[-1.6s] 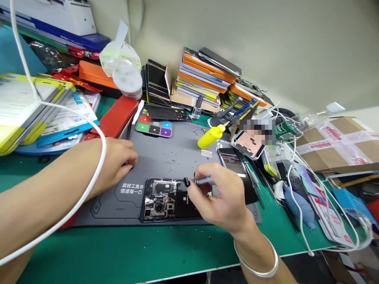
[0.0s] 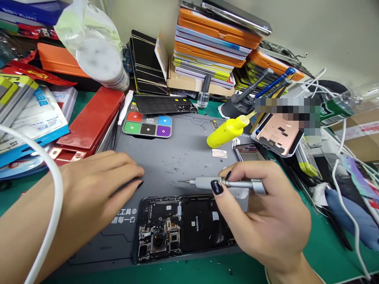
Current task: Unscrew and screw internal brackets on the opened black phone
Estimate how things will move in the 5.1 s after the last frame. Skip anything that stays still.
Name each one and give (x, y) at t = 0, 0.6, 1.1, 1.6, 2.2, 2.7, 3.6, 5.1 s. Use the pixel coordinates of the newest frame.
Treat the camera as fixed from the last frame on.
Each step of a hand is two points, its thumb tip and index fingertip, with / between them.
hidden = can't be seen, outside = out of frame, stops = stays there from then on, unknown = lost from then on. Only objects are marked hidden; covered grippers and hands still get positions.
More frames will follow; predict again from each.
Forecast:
silver precision screwdriver: (225, 184) (226, 173) (205, 165) (232, 165) (322, 173) (250, 194) (224, 201) (193, 231)
left hand: (137, 178)/(141, 177) (137, 179)/(140, 178) (139, 178)/(141, 179) (158, 170)/(172, 156) (175, 163)/(175, 149) (172, 181)/(152, 176) (164, 199)/(161, 195) (138, 208)/(165, 200)
right hand: (221, 178)/(229, 183) (224, 170)/(231, 174) (207, 168)/(211, 168) (236, 164)/(246, 170) (298, 167)/(316, 173) (266, 182)/(277, 188) (227, 188)/(246, 204) (190, 215)/(196, 255)

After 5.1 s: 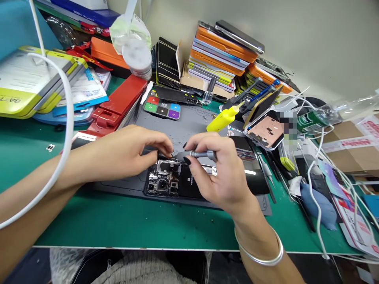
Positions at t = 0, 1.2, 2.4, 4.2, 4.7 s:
opened black phone: (181, 181) (181, 181) (181, 181) (203, 162) (203, 141)
silver precision screwdriver: (194, 156) (175, 145) (181, 145) hidden hidden
left hand: (155, 153)/(173, 156) (146, 130)/(158, 125) (165, 141)/(163, 130) (205, 171)/(202, 150) (177, 155)/(164, 136)
right hand: (192, 155)/(197, 156) (172, 136)/(170, 136) (166, 140)/(170, 139) (291, 213)/(242, 166) (306, 97)/(249, 103)

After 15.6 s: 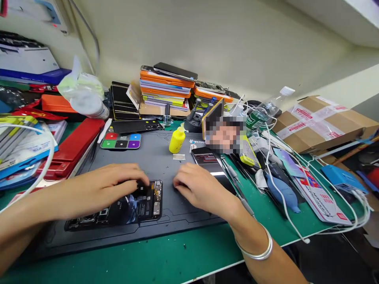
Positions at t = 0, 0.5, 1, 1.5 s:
opened black phone: (115, 207) (122, 206) (122, 207) (129, 205)
left hand: (141, 180)/(145, 186) (131, 218)/(142, 188) (128, 214)/(133, 195) (132, 213)/(141, 186)
right hand: (176, 181)/(176, 187) (169, 190)/(167, 191) (194, 163)/(193, 166) (245, 186)/(247, 181)

